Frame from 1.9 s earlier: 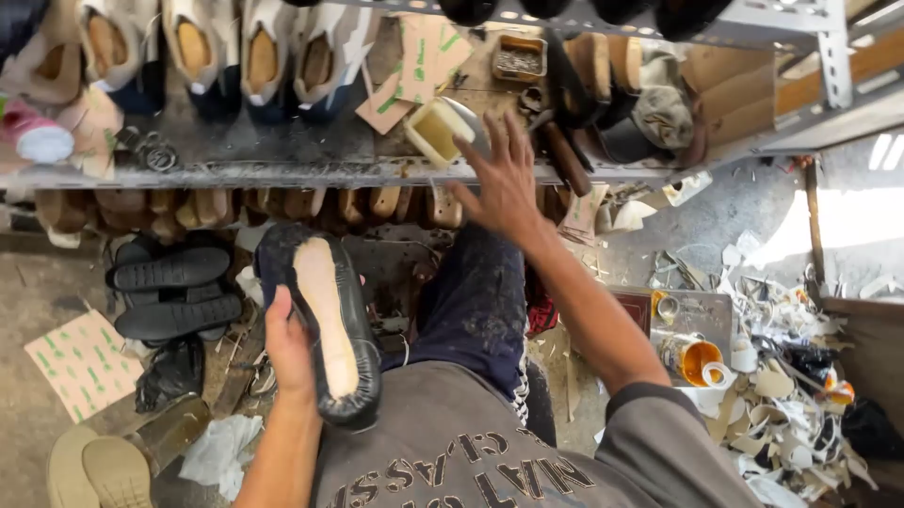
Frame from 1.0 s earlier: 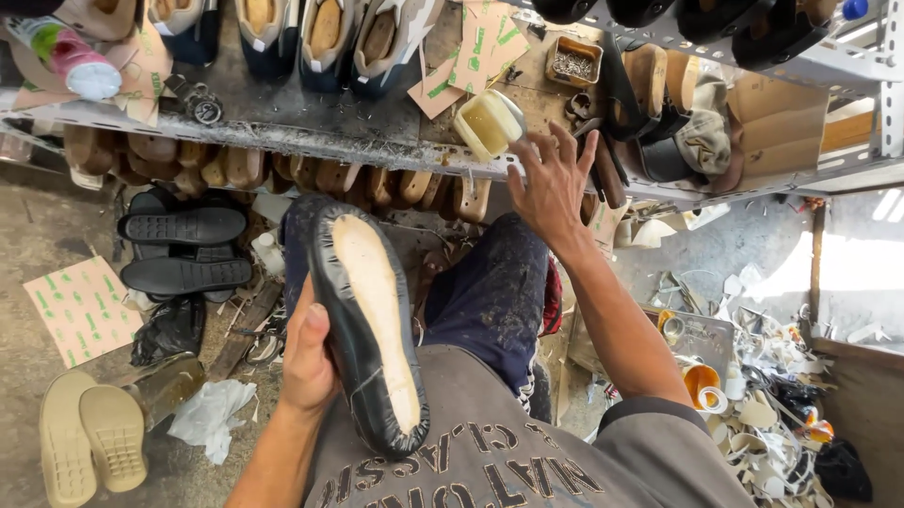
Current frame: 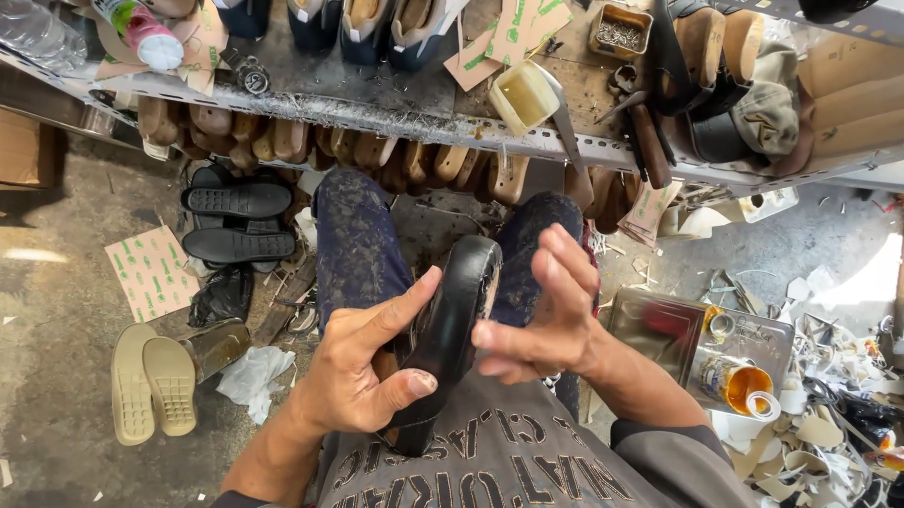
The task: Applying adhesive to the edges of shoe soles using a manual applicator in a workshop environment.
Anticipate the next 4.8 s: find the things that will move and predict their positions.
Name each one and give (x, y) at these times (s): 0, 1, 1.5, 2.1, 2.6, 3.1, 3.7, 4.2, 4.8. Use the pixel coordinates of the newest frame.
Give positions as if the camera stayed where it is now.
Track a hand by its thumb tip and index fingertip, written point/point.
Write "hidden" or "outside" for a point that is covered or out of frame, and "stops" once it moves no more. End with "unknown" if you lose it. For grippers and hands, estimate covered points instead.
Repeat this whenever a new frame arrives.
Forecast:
black leather shoe on wooden last: (449, 336) (443, 334) (442, 329) (411, 291) (464, 246) (467, 249) (489, 249) (496, 248) (488, 250)
silver wristwatch: (254, 80) (254, 80) (254, 80) (254, 80) (254, 80) (267, 61) (257, 48) (367, 209) (365, 248)
left hand: (429, 380)/(428, 279) (423, 367)/(422, 270) (427, 354)/(427, 263) (396, 285)/(383, 218) (233, 96)/(221, 92) (259, 54)/(270, 69) (256, 49)/(245, 43) (359, 227)/(351, 203) (357, 263)/(349, 243)
right hand: (493, 374)/(477, 331) (483, 370)/(467, 349) (484, 335)/(471, 277) (485, 302)/(537, 198) (478, 294)/(519, 221) (479, 298)/(523, 227) (500, 297)/(545, 229) (508, 306)/(554, 233) (502, 310)/(547, 237)

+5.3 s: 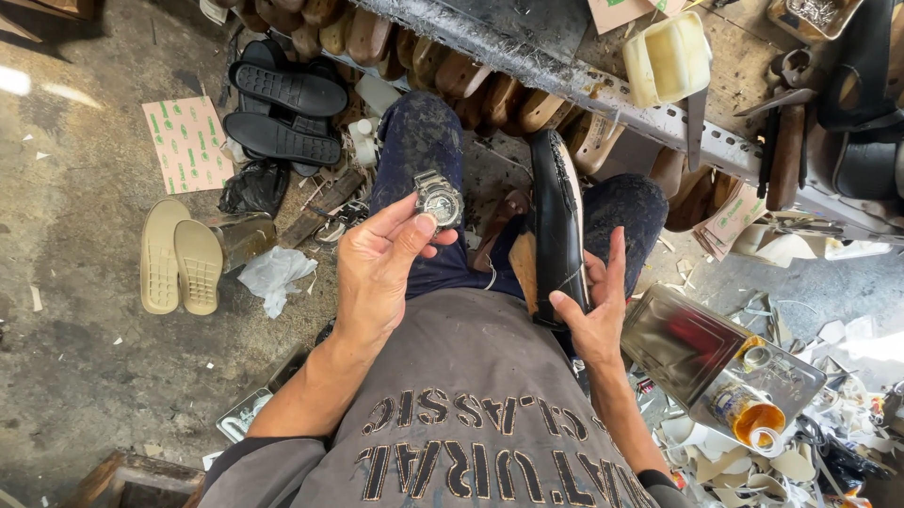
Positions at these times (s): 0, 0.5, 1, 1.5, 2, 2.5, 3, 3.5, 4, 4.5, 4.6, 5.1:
black leather shoe on wooden last: (555, 231) (574, 229) (564, 234) (564, 234) (571, 229) (570, 221) (570, 223) (567, 218) (572, 222) (531, 175) (505, 189) (484, 238)
silver wristwatch: (441, 206) (454, 222) (494, 253) (496, 233) outside (435, 60) (425, 104) outside outside outside stops
left hand: (428, 224)/(422, 196) (439, 239)/(432, 205) (468, 268)/(460, 232) (471, 248)/(460, 219) outside (426, 118)/(403, 67) (413, 140)/(402, 116) outside outside (497, 161)/(521, 120) (476, 155)/(492, 127) (446, 198)/(511, 200)
right hand: (555, 294)/(625, 231) (571, 283)/(642, 234) (563, 287)/(640, 241) (566, 287)/(638, 238) (567, 279)/(636, 231) (565, 271)/(635, 223) (566, 275)/(637, 224) (563, 268)/(631, 218) (567, 274)/(637, 225) (564, 286)/(614, 186) (635, 195)/(725, 127) (640, 88)/(670, 62)

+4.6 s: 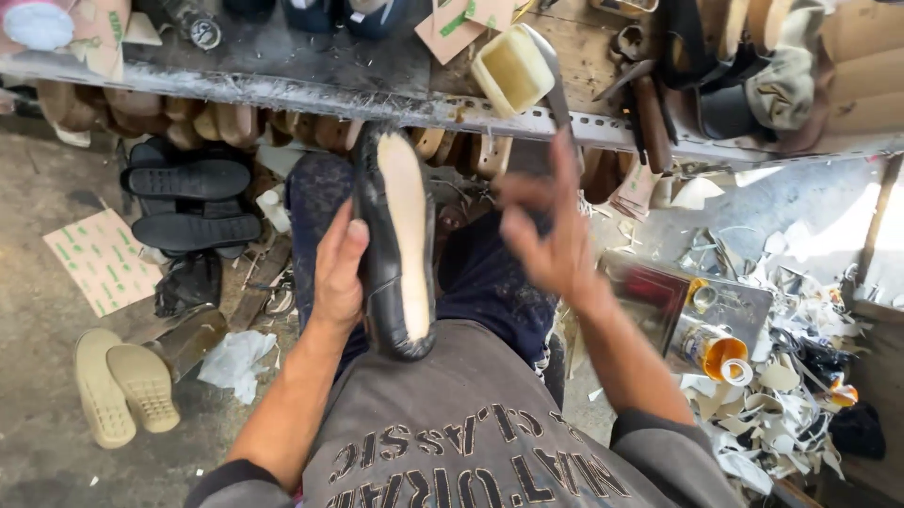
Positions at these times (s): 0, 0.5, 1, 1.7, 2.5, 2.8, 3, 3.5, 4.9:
black leather shoe on wooden last: (395, 240) (383, 299) (399, 377) (432, 467) (420, 447) (413, 443) stops
left hand: (353, 221)/(366, 184) (329, 277)/(402, 252) (355, 341)/(373, 250) (412, 452)/(426, 312) (391, 431)/(395, 304) (390, 427)/(391, 302) (388, 423)/(387, 300) (379, 418)/(385, 302) (391, 433)/(402, 303)
right hand: (508, 216)/(563, 134) (500, 102)/(516, 72) (532, 321)/(527, 260) (499, 455)/(470, 412) (465, 486)/(448, 461) outside/(440, 488) outside/(436, 498) outside/(429, 472) (495, 424)/(455, 369)

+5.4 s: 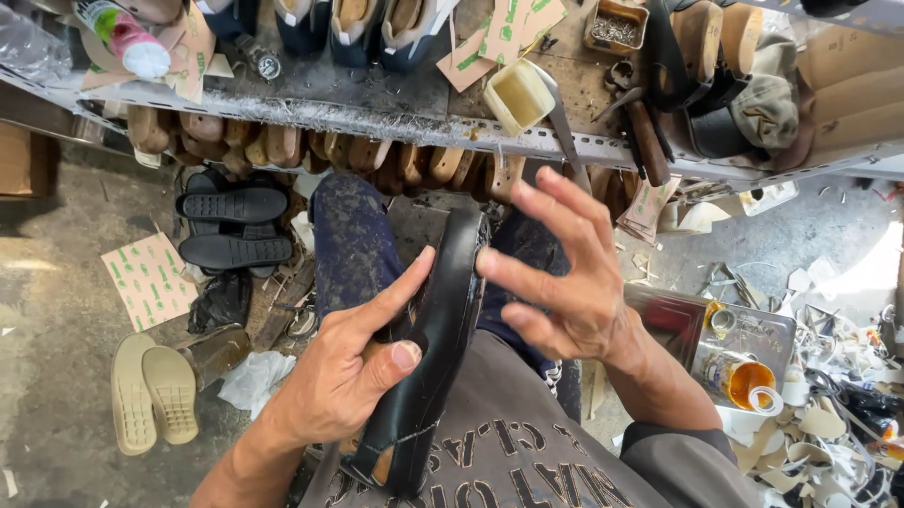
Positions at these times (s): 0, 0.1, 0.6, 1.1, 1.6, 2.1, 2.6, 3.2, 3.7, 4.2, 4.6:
black leather shoe on wooden last: (432, 353) (432, 351) (422, 337) (407, 320) (387, 273) (388, 257) (441, 302) (456, 311) (449, 311) (443, 307) (435, 297)
left hand: (410, 350)/(425, 258) (412, 351)/(427, 257) (413, 304)/(421, 235) (389, 280)/(398, 221) (357, 256)/(370, 220) (354, 239)/(344, 191) (421, 287)/(410, 213) (443, 308)/(429, 226) (437, 302)/(422, 225) (431, 289)/(420, 217) (422, 274)/(414, 209)
right hand: (514, 314)/(481, 258) (513, 323)/(477, 270) (519, 225)/(557, 150) (485, 303)/(462, 284) (507, 155)/(523, 105) (541, 155)/(546, 154) (500, 437)/(467, 383) (510, 419)/(475, 372) (503, 417)/(474, 368) (500, 433)/(470, 390) (495, 421)/(468, 376)

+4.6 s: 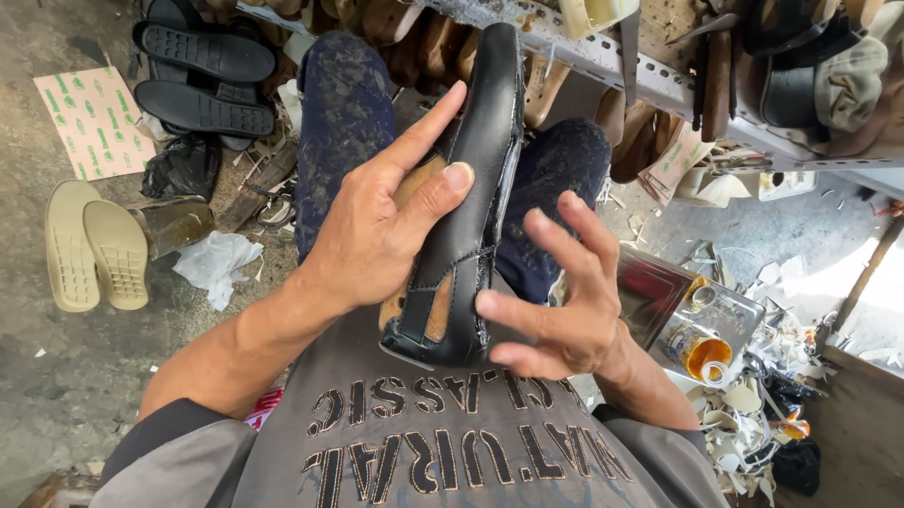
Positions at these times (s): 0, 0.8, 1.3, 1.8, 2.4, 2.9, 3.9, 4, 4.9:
black leather shoe on wooden last: (466, 205) (450, 196) (454, 200) (461, 209) (451, 209) (460, 216) (434, 202) (432, 198) (453, 222)
left hand: (463, 170)/(462, 86) (447, 146)/(444, 85) (451, 160)/(448, 90) (458, 177)/(459, 102) (452, 168)/(452, 100) (459, 188)/(458, 108) (428, 154)/(429, 120) (421, 155)/(420, 118) (453, 162)/(448, 140)
right hand: (502, 357)/(482, 304) (488, 359)/(469, 325) (509, 370)/(475, 325) (511, 320)/(486, 265) (504, 315)/(479, 264) (510, 333)/(480, 280) (608, 61)/outside (594, 61)/outside (498, 300)/(481, 247)

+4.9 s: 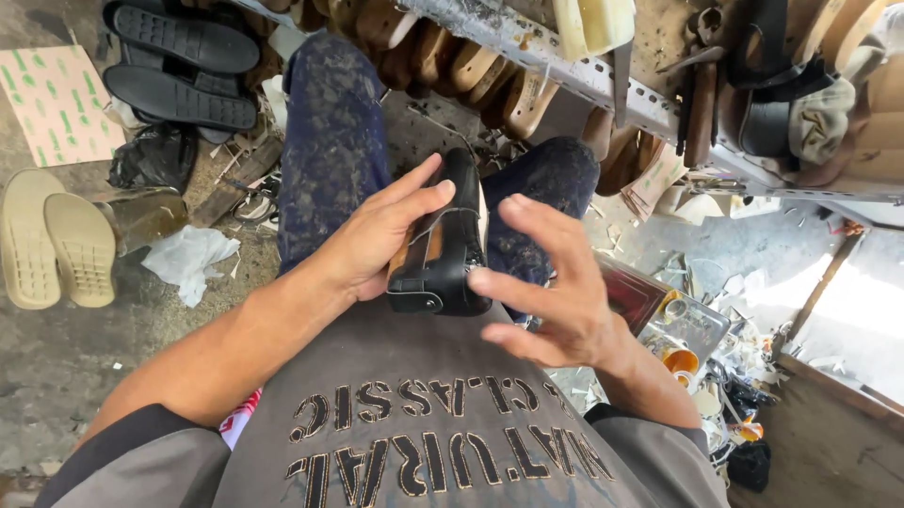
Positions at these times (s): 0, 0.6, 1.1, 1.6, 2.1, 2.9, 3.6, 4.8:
black leather shoe on wooden last: (444, 243) (450, 268) (447, 275) (445, 272) (444, 273) (440, 265) (444, 189) (442, 233)
left hand: (447, 187)/(440, 158) (456, 220)/(444, 179) (455, 225)/(448, 195) (453, 221)/(446, 188) (452, 221)/(442, 185) (444, 220)/(432, 161) (402, 149)/(470, 164) (425, 286)/(395, 164)
right hand: (489, 331)/(474, 279) (508, 361)/(484, 314) (506, 377)/(483, 321) (506, 363)/(478, 307) (516, 389)/(479, 331) (523, 334)/(492, 273) (593, 56)/outside (540, 296)/(551, 243)

